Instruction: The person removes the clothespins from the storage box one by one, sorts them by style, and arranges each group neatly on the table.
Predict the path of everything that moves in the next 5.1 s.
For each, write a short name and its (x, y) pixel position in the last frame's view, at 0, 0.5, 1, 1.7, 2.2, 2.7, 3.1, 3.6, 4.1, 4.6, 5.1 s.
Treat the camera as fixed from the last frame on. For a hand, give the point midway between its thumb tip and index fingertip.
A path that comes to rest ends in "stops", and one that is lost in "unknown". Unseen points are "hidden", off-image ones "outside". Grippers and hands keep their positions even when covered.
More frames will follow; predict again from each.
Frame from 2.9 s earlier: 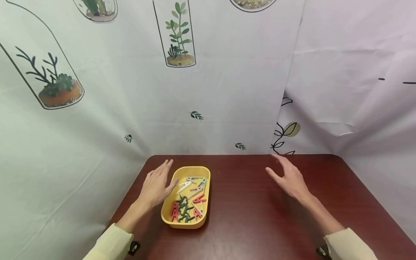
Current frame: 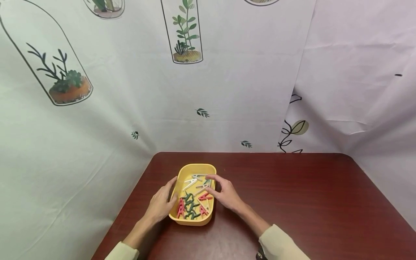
right hand: (202, 185) (201, 185) (200, 186) (200, 184) (197, 183) (186, 185) (178, 189) (180, 184) (186, 180) (188, 180) (189, 185)

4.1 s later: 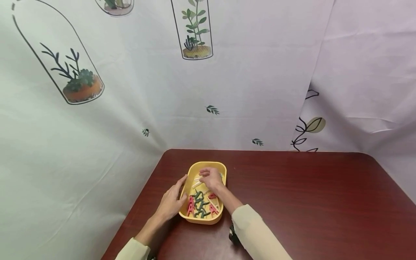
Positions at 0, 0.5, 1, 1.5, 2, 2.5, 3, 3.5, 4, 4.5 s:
white clothespin: (198, 182) (198, 182) (198, 184) (197, 187) (193, 185) (193, 179) (195, 170) (204, 158) (219, 153) (238, 153)
right hand: (196, 178) (198, 178) (198, 183) (197, 188) (193, 188) (192, 182) (194, 174) (203, 162) (218, 155) (238, 155)

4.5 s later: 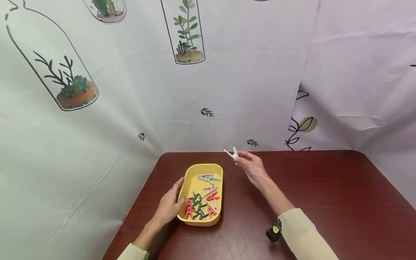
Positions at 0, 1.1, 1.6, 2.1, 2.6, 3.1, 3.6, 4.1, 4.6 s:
white clothespin: (233, 154) (258, 170) (258, 178) (258, 183) (257, 186) stops
right hand: (233, 156) (259, 164) (259, 172) (256, 177) (255, 180) (256, 183) (256, 184) (255, 184) (255, 175)

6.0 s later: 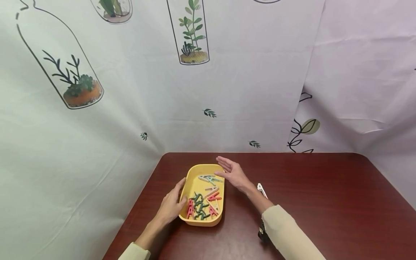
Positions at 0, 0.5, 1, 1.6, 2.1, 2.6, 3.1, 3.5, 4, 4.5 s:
light gray clothespin: (206, 178) (206, 178) (206, 178) (203, 177) (200, 184) (200, 184) (199, 187) (198, 190) (197, 189) (194, 185)
right hand: (214, 166) (202, 170) (200, 173) (200, 174) (200, 177) (198, 180) (198, 185) (194, 192) (192, 192) (188, 188)

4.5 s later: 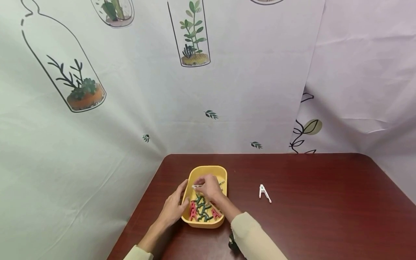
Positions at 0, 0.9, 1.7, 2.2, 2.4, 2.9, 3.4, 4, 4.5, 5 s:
light gray clothespin: (196, 187) (197, 183) (197, 181) (198, 180) (199, 178) (198, 178) (200, 180) (212, 174) (224, 176) (246, 176)
right hand: (190, 189) (191, 184) (192, 182) (192, 178) (194, 174) (194, 175) (196, 176) (209, 171) (222, 172) (244, 171)

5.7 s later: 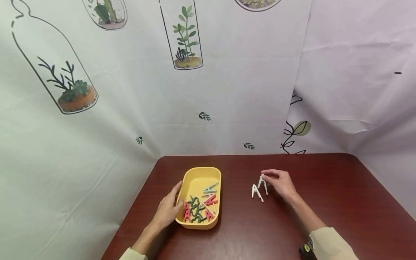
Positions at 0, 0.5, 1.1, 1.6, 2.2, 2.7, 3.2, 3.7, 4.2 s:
light gray clothespin: (263, 182) (269, 186) (270, 189) stops
right hand: (261, 176) (267, 182) (267, 185) (268, 186) (268, 185) (269, 183) (263, 166) (238, 167) (220, 169)

